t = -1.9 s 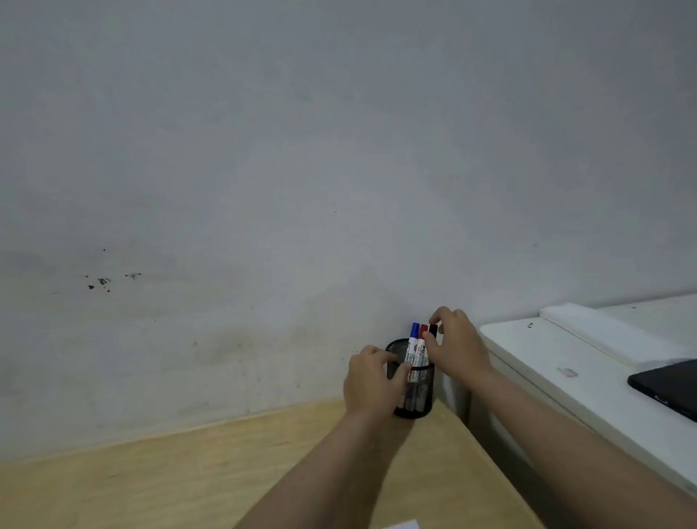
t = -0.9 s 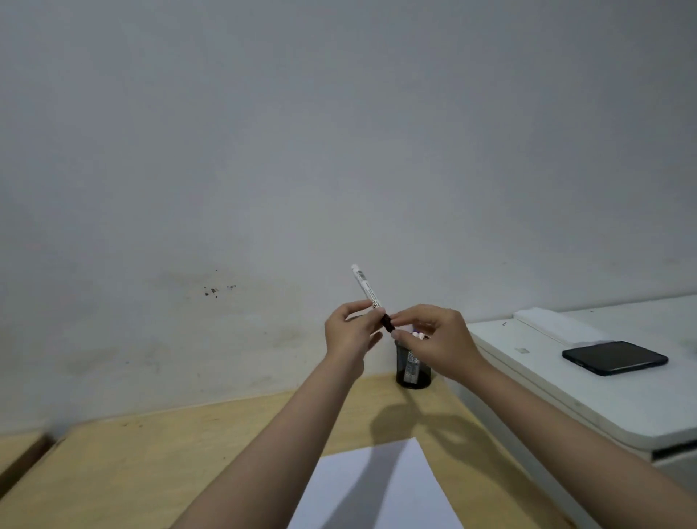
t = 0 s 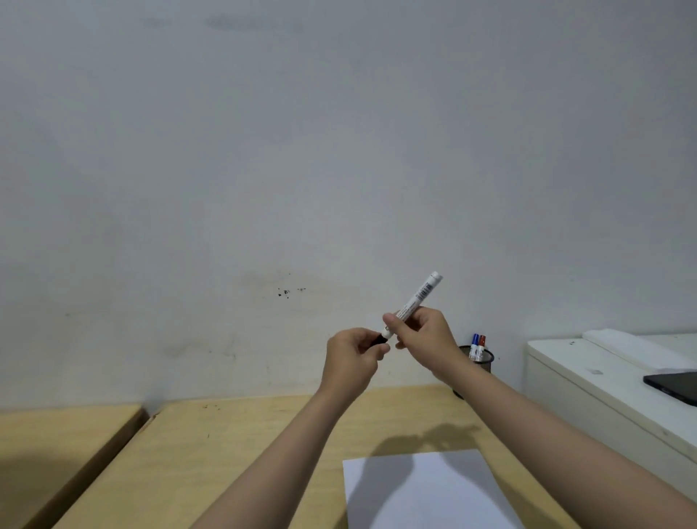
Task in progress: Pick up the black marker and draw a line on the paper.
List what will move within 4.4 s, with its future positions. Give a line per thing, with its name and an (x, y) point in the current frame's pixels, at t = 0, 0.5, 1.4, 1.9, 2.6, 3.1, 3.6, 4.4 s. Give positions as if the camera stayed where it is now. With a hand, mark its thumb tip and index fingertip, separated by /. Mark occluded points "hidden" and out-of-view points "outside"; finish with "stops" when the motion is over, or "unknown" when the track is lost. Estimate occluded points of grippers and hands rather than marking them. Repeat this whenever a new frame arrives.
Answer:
black marker with white barrel: (411, 307) (418, 335) (392, 395) (380, 429) (374, 434) (373, 434) (385, 425) (417, 407)
black marker cap: (378, 341) (375, 366) (351, 434) (351, 434) (351, 434) (351, 434) (351, 434) (363, 405)
left hand: (384, 346)/(387, 342) (370, 370)/(375, 369) (341, 441)/(347, 428) (347, 478)/(345, 470) (355, 483)/(345, 474) (355, 480)/(347, 473) (353, 481)/(340, 475) (361, 406)/(362, 404)
right hand: (385, 315)/(387, 326) (393, 341)/(388, 343) (373, 409)/(371, 405) (352, 434)/(367, 439) (351, 439)/(367, 446) (351, 443)/(365, 448) (363, 421)/(375, 430) (393, 416)/(392, 405)

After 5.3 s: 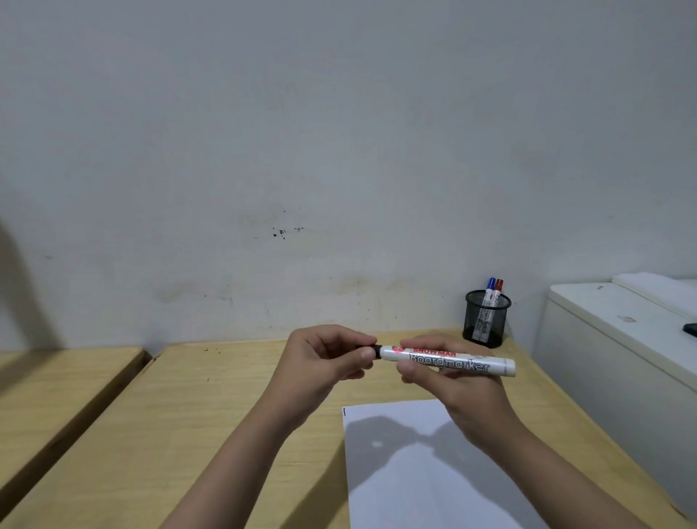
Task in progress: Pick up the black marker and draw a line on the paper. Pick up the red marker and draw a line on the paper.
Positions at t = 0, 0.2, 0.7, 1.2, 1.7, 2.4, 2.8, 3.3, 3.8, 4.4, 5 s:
black marker with white barrel: (444, 360) (447, 356) (397, 316) (472, 305) (510, 285) (492, 308) stops
red marker with white barrel: (491, 311) (491, 311) (491, 311) (491, 311) (491, 311) (494, 303) (485, 282) (437, 276) (407, 286) (404, 316) (419, 334)
black marker cap: (375, 351) (372, 351) (353, 325) (462, 286) (525, 258) (499, 283) stops
red marker cap: (499, 285) (499, 285) (499, 285) (499, 285) (499, 285) (496, 274) (494, 265) (420, 316) (363, 317) (358, 341) (335, 383)
left hand: (372, 354)/(376, 345) (371, 357)/(376, 342) (355, 327)/(355, 321) (455, 299)/(446, 281) (492, 294)/(480, 290) (495, 300)/(480, 298) (469, 274)/(489, 291) (428, 291)/(437, 294) (371, 326)/(369, 319) (358, 347)/(364, 341) (334, 390)/(338, 386)
right hand: (400, 367)/(400, 351) (398, 364)/(397, 348) (390, 358)/(395, 342) (465, 309)/(465, 275) (514, 271)/(527, 250) (492, 282)/(493, 280) (490, 270)/(499, 258) (456, 289)/(465, 268) (387, 292)/(388, 287) (371, 322)/(370, 329) (388, 343)/(386, 341)

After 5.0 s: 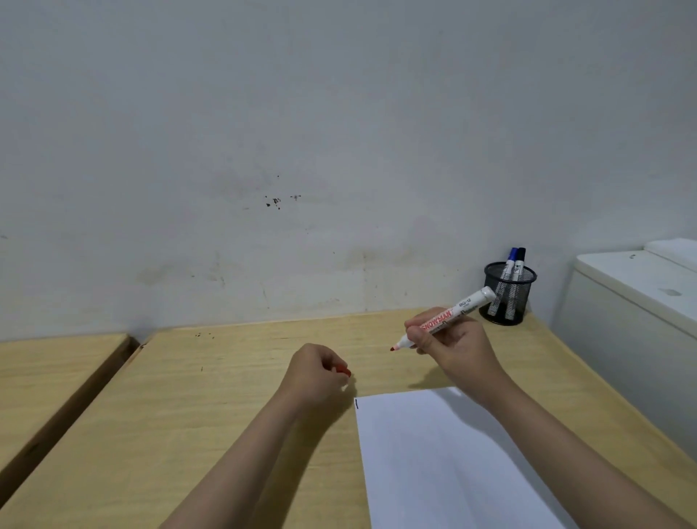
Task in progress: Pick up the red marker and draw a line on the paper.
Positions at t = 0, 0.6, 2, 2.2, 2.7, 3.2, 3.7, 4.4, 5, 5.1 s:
red marker with white barrel: (444, 319) (447, 358) (395, 376) (395, 376) (416, 367) (446, 343) (462, 359) (505, 377) (474, 345) (481, 346)
red marker cap: (344, 372) (355, 374) (355, 374) (355, 374) (355, 374) (364, 365) (381, 346) (387, 368) (427, 332) (443, 327)
left hand: (344, 380)/(348, 375) (349, 385)/(345, 373) (371, 435)/(360, 418) (370, 436)/(361, 419) (359, 400)/(349, 404) (362, 364)/(365, 358) (373, 348)/(380, 338) (385, 378)/(388, 357) (427, 333)/(431, 319) (445, 330)/(446, 312)
right hand: (410, 331)/(406, 329) (397, 356)/(413, 358) (369, 385)/(384, 387) (368, 386)/(383, 388) (381, 350)/(395, 363) (399, 327)/(413, 336) (407, 350)/(410, 354) (413, 379)/(421, 360) (452, 359)/(453, 331) (456, 354)/(451, 324)

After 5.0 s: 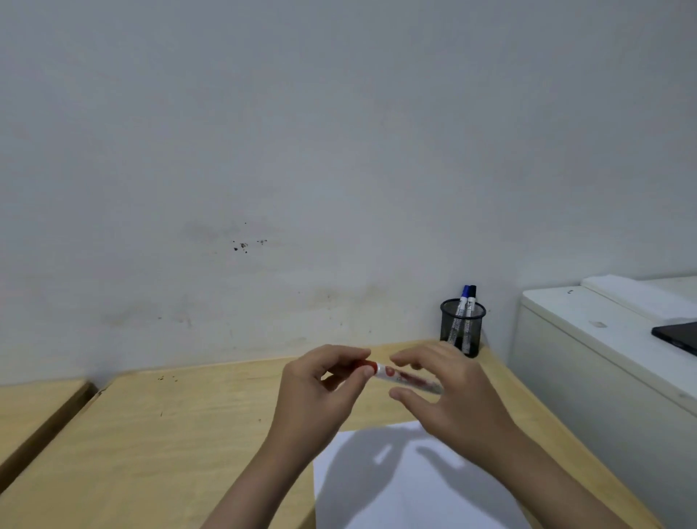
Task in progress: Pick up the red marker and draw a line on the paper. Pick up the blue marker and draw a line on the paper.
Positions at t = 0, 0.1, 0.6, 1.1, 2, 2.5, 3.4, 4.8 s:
red marker with white barrel: (405, 378) (412, 380) (486, 267) (473, 318) stops
blue marker with white barrel: (458, 317) (458, 317) (458, 317) (458, 317) (460, 310) (458, 297) (398, 447) (441, 472)
red marker cap: (367, 368) (382, 362) (496, 235) (481, 294) stops
blue marker cap: (465, 291) (465, 291) (465, 291) (465, 291) (469, 290) (468, 304) (346, 514) (287, 429)
left hand: (369, 369)/(371, 356) (385, 365)/(386, 349) (449, 308)/(437, 299) (459, 307)/(445, 306) (458, 307)/(444, 304) (452, 293)/(462, 308) (371, 523)/(360, 486) (289, 441)/(296, 424)
right hand: (390, 392)/(391, 366) (397, 388)/(392, 359) (485, 255)/(496, 228) (472, 313)/(482, 291) (464, 292)/(468, 289) (470, 312)/(470, 302) (381, 455)/(377, 450) (395, 489)/(391, 475)

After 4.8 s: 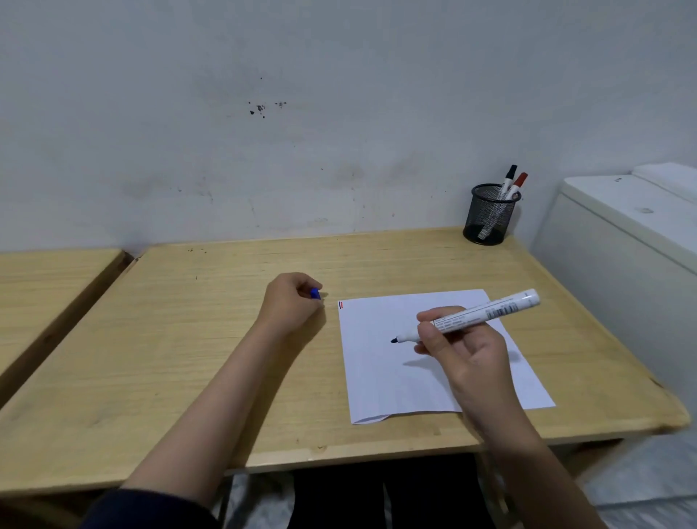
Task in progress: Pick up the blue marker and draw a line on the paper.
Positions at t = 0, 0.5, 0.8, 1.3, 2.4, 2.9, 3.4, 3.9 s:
blue marker with white barrel: (468, 317) (421, 264) (382, 271) (382, 280) (396, 275) (385, 277) (377, 276) (359, 247)
blue marker cap: (315, 292) (316, 295) (316, 291) (316, 291) (317, 294) (322, 280) (329, 282) (321, 258)
left hand: (316, 301)/(323, 289) (330, 300)/(313, 297) (348, 325)/(342, 314) (350, 327)/(345, 313) (335, 294)/(334, 285) (317, 282)/(320, 278) (325, 285)/(328, 278) (319, 261)/(320, 253)
right hand: (423, 327)/(419, 319) (376, 268)/(383, 267) (344, 273)/(359, 279) (351, 283)/(365, 290) (361, 264)/(372, 273) (357, 275)/(354, 275) (343, 280)/(340, 274) (344, 271)/(357, 267)

